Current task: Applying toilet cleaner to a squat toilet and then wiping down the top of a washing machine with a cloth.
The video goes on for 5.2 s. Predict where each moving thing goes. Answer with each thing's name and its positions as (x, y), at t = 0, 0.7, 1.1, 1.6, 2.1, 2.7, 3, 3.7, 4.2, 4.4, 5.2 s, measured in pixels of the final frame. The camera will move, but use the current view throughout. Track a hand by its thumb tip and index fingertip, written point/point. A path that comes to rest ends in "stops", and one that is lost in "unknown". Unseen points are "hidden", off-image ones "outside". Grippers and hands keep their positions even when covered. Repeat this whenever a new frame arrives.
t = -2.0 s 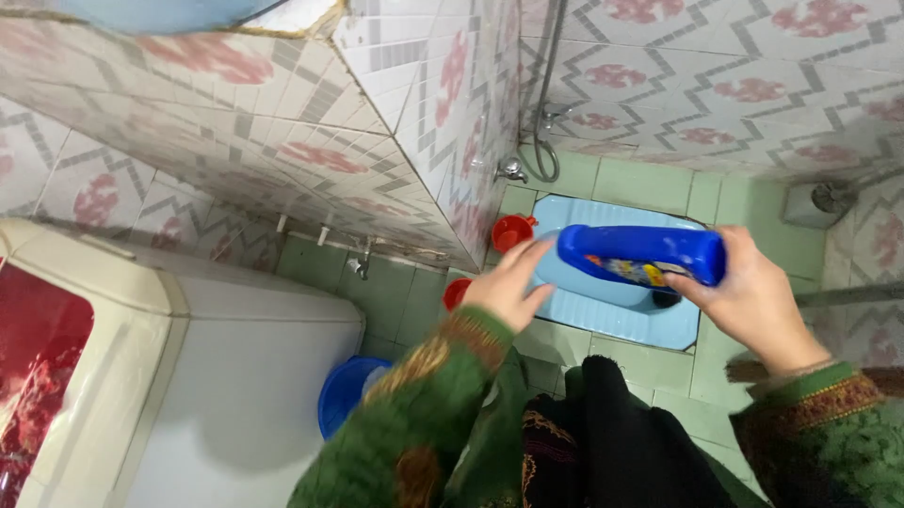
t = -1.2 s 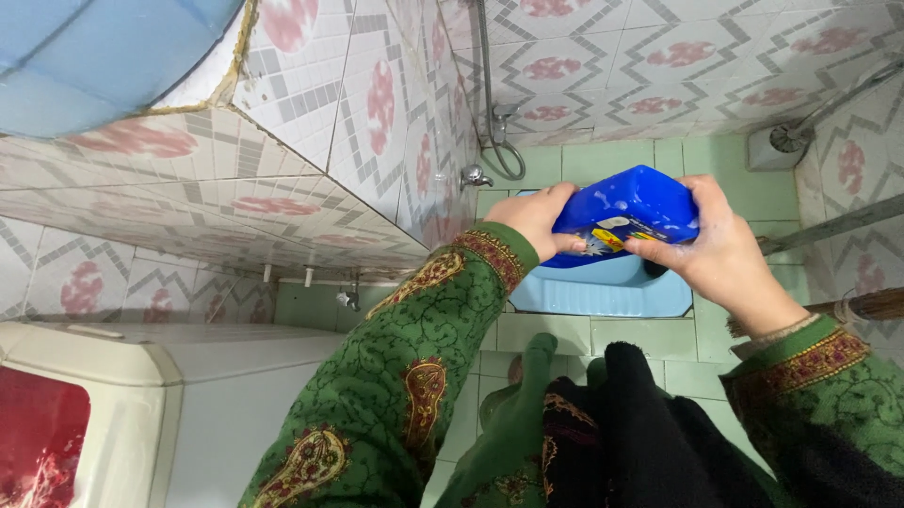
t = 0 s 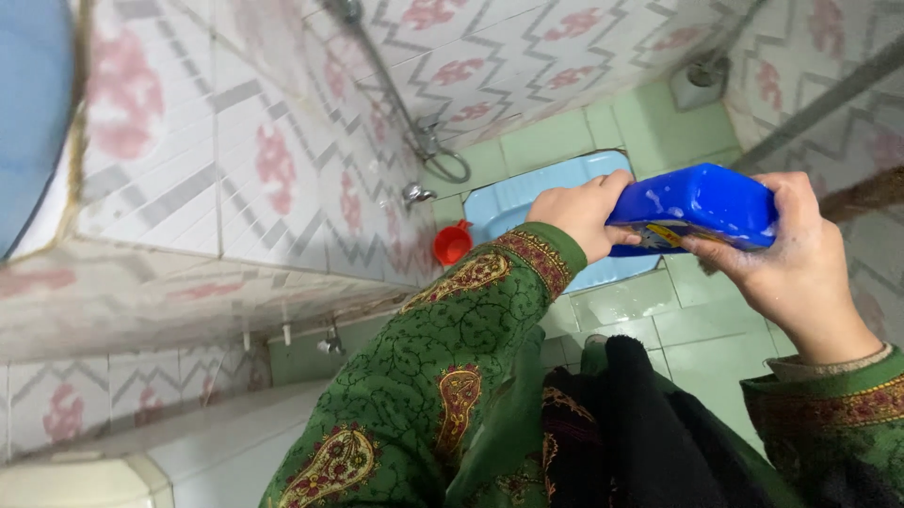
blue toilet cleaner bottle: (689, 212) (900, 150) outside outside outside outside outside (577, 33) (520, 27) (511, 29) (577, 17)
left hand: (639, 236)/(623, 196) (809, 180)/(809, 130) (851, 121)/(839, 71) outside outside (555, 15)/outside (534, 30)/outside (467, 360)/(478, 361) (424, 393)/(437, 391) (414, 401)/(430, 399) (427, 388)/(442, 394)
right hand: (691, 244)/(751, 198) (896, 187)/outside (884, 122)/outside outside outside (576, 3)/outside (563, 17)/outside (572, 54)/(610, 11) (520, 49)/(549, 9) (510, 50)/(538, 8) (573, 40)/outside

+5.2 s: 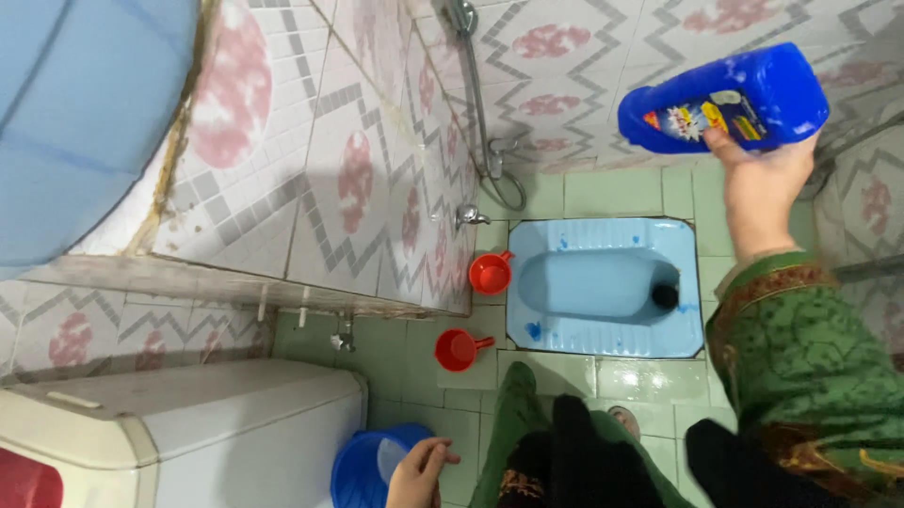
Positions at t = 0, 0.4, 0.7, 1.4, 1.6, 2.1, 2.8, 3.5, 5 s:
blue toilet cleaner bottle: (723, 104) (721, 98) (758, 93) (772, 127) (763, 120) (782, 160) (798, 254) (507, 473) outside
small red bottle cap: hidden hidden (577, 161) hidden hidden hidden (467, 485) outside outside
left hand: (441, 438)/(453, 445) (478, 328)/(480, 305) (614, 135)/(607, 85) (514, 396)/(517, 387) (511, 431)/(516, 427) (483, 431)/(491, 428) (484, 469)/(447, 451) outside outside
right hand: (710, 127)/(779, 92) (710, 125)/(776, 82) (740, 123)/(815, 80) (757, 149)/(838, 120) (744, 148)/(801, 117) (762, 190)/(853, 155) (843, 278)/(812, 279) (549, 492)/(520, 414) outside

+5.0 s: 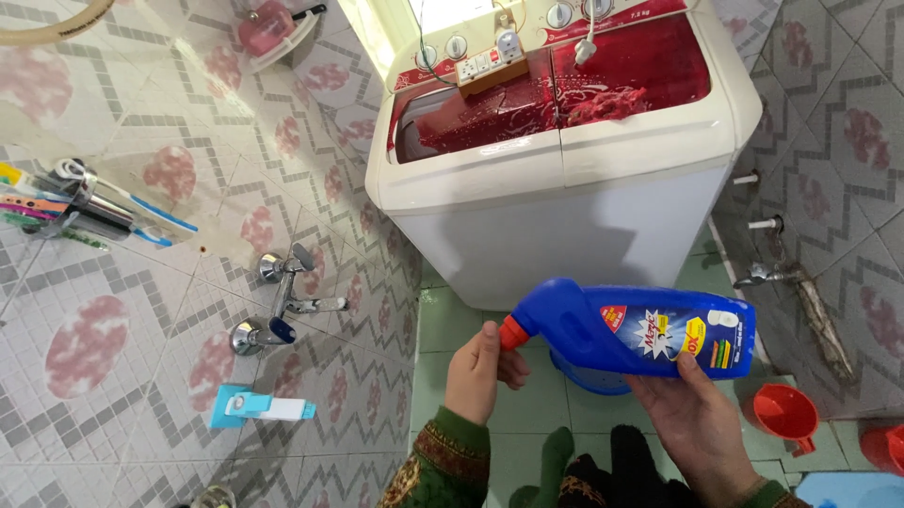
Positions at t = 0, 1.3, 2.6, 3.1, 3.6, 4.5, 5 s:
blue toilet cleaner bottle: (638, 329) (459, 230) (434, 214) (439, 236) (405, 273) (415, 313) (411, 315)
small red bottle cap: (513, 333) (375, 274) (366, 287) (360, 311) (347, 292) (377, 326) (386, 336)
chrome tap handle: (301, 258) (301, 258) (301, 258) (301, 258) (301, 258) (309, 246) (307, 240)
left hand: (490, 324)/(520, 350) (378, 269)/(378, 294) (378, 282)/(357, 280) (373, 287)/(378, 298) (366, 269)/(340, 242) (385, 312)/(382, 320) (388, 315)/(386, 324)
right hand: (684, 352)/(676, 332) (482, 221)/(485, 212) (459, 196)/(456, 189) (470, 224)/(464, 239) (454, 266)/(452, 303) (319, 264)/(334, 257) (314, 261)/(330, 265)

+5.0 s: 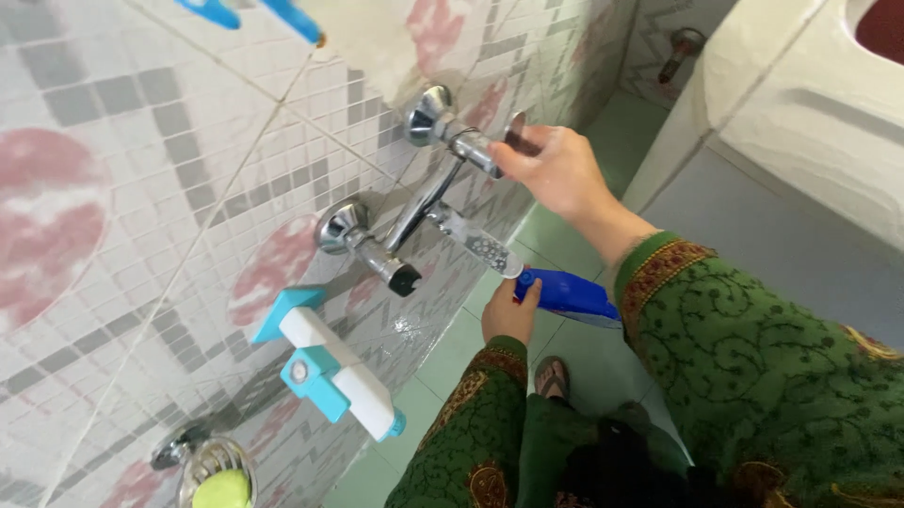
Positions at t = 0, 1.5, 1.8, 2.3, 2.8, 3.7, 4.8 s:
blue toilet cleaner bottle: (568, 295) (554, 282) (554, 283) (554, 283) (554, 284) (553, 284) (547, 274)
right hand: (489, 153)/(510, 172) (489, 144)/(498, 161) stops

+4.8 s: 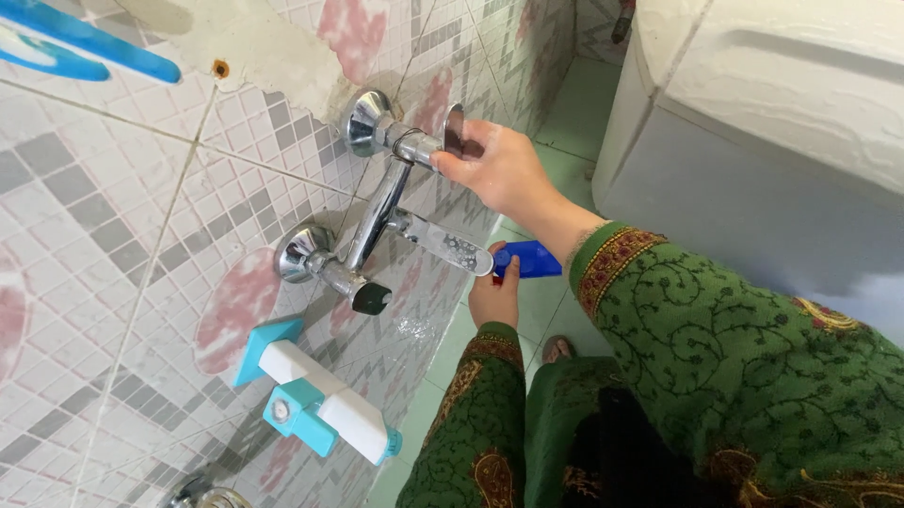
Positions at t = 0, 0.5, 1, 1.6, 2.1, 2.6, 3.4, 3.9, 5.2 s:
blue toilet cleaner bottle: (528, 260) (524, 259) (522, 259) (520, 259) (519, 260) (517, 260) (686, 354) outside outside
small red bottle cap: (497, 279) (493, 281) (490, 281) (487, 282) (486, 282) (486, 282) (593, 341) outside hidden
chrome tap handle: (452, 134) (452, 136) (451, 136) (449, 134) (448, 136) (447, 141) (441, 152) (441, 152) hidden
left hand: (516, 258)/(502, 244) (511, 259)/(496, 245) (509, 257)/(494, 244) (506, 257)/(492, 244) (505, 257)/(491, 244) (504, 258)/(490, 246) (641, 338)/(637, 305) outside outside
right hand: (428, 160)/(452, 154) (426, 161)/(449, 152) (427, 159)/(450, 152) (423, 160)/(446, 150) (426, 161)/(446, 151) (429, 169)/(442, 134) (771, 335)/(733, 340) outside outside

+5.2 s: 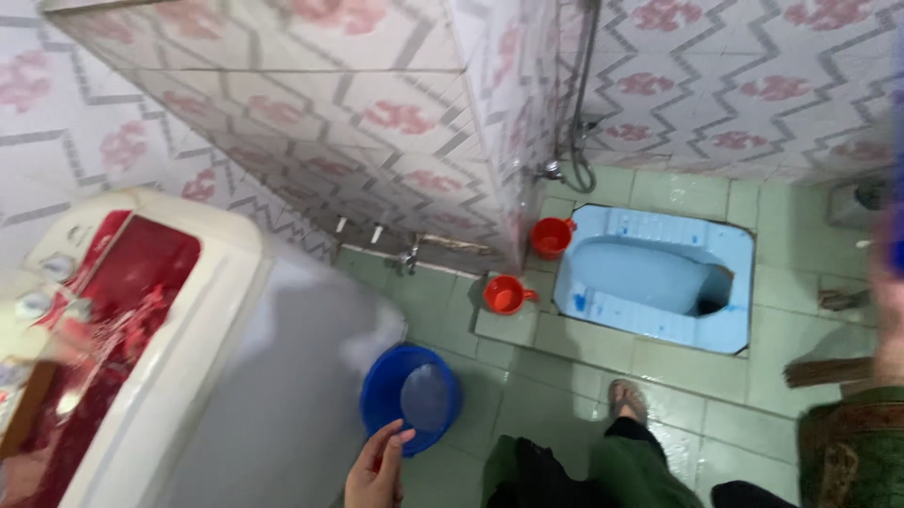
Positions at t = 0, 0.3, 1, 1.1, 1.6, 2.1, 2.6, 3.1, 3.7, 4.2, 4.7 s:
blue toilet cleaner bottle: (897, 198) outside (831, 134) (808, 140) (740, 118) (771, 104) (787, 90) (708, 71) (894, 128) outside (824, 242)
left hand: (396, 432)/(408, 426) (502, 361)/(504, 359) (519, 311)/(519, 308) (506, 316)/(507, 316) (487, 350)/(487, 349) (491, 348)/(490, 347) (494, 344)/(493, 341) (488, 347)/(487, 344) (500, 314)/(500, 313) (496, 298)/(499, 295) (477, 298)/(482, 292)
right hand: outside outside (890, 135)/outside (848, 137)/(890, 122) (758, 118)/(778, 79) (793, 102)/(812, 65) (810, 95)/(826, 55) (733, 70)/(742, 31) outside outside (859, 257)/(894, 218)

